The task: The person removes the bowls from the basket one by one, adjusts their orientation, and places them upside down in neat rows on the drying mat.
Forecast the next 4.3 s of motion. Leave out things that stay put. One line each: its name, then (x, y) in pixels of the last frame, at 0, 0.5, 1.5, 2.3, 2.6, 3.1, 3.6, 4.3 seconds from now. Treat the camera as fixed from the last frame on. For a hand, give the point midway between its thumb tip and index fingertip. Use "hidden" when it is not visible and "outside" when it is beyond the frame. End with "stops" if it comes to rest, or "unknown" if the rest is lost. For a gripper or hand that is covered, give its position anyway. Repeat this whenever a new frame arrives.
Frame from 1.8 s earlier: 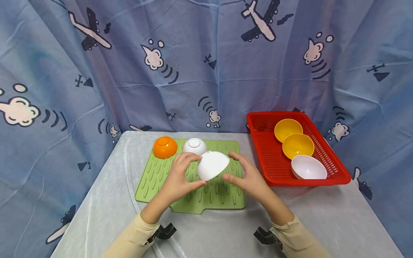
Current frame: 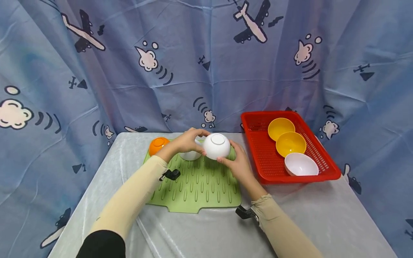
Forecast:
left hand: (216, 144) (221, 146) (227, 144) stops
right hand: (230, 148) (233, 149) (233, 152) (255, 147) (289, 147) (309, 158) (310, 164) (305, 164)

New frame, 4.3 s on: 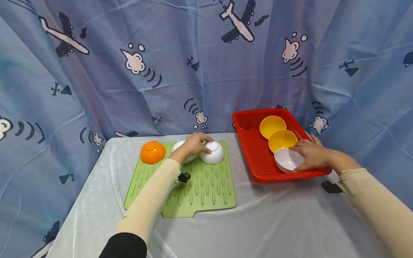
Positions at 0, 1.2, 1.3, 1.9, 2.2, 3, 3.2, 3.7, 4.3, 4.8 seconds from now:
white bowl: (289, 161) (245, 151) (238, 153) (206, 166) (200, 167) (196, 167) (198, 170) (195, 168) (172, 170) (152, 172)
left hand: (219, 146) (219, 146) (220, 149) (206, 170) (200, 170) (197, 173) (197, 175) (193, 171) (171, 171) (152, 172)
right hand: (297, 161) (254, 152) (247, 154) (216, 165) (211, 167) (217, 163) (214, 166) (212, 168) (188, 168) (168, 170)

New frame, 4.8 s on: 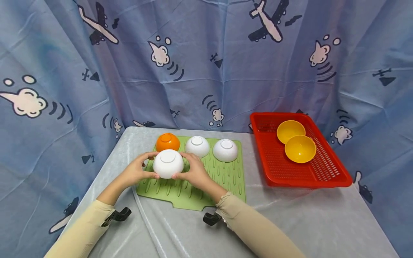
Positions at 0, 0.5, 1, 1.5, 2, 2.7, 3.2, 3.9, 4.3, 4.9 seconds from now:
white bowl: (168, 164) (161, 169) stops
yellow bowl: (300, 149) (300, 149) (300, 149) (300, 149) (300, 149) (300, 149) (300, 149) (296, 147) (294, 147) (291, 140)
left hand: (167, 164) (160, 169) (159, 171) (166, 164) stops
right hand: (183, 164) (175, 168) (174, 171) (173, 171) (178, 167) (278, 128) (299, 141) (303, 148) (302, 147) (300, 140)

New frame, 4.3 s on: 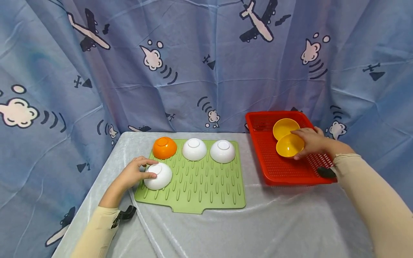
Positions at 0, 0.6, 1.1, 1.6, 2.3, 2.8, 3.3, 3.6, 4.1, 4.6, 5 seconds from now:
yellow bowl: (290, 145) (287, 138) (276, 133) (245, 149) (222, 166) (212, 175) (209, 170) (208, 171) (209, 173) (205, 173) (198, 173)
left hand: (164, 169) (165, 169) (165, 170) (165, 169) (198, 166) (208, 176) (205, 171) (207, 175) (206, 175) (201, 173) (195, 172)
right hand: (298, 145) (296, 138) (285, 133) (255, 150) (232, 167) (223, 177) (227, 166) (229, 166) (225, 171) (221, 173) (213, 172)

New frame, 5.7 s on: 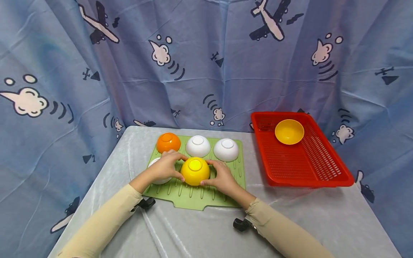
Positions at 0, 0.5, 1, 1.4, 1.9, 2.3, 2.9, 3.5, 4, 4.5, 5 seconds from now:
yellow bowl: (289, 132) (289, 132) (289, 132) (289, 132) (289, 132) (289, 132) (288, 132) (287, 131) (286, 124) (278, 122) (259, 140)
left hand: (194, 170) (194, 173) (204, 165) stops
right hand: (210, 171) (210, 174) (209, 175) (217, 169) (270, 122) (292, 121) (295, 131) (295, 133) (293, 126) (283, 125) (263, 142)

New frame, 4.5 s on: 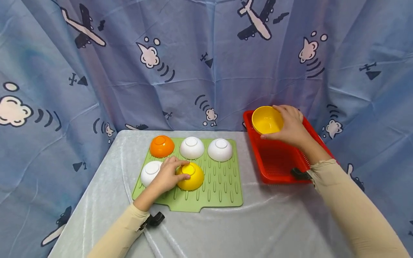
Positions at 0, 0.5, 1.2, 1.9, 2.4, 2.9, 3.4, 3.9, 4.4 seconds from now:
yellow bowl: (267, 121) (247, 139) (222, 166) (215, 172) (211, 166) (213, 171) (217, 171) (220, 171) (222, 173)
left hand: (197, 170) (197, 169) (203, 165) (213, 173) (209, 170) (210, 175) (212, 171) (218, 169) (219, 170)
right hand: (274, 123) (254, 141) (229, 167) (222, 172) (230, 164) (228, 168) (231, 170) (235, 172) (235, 174)

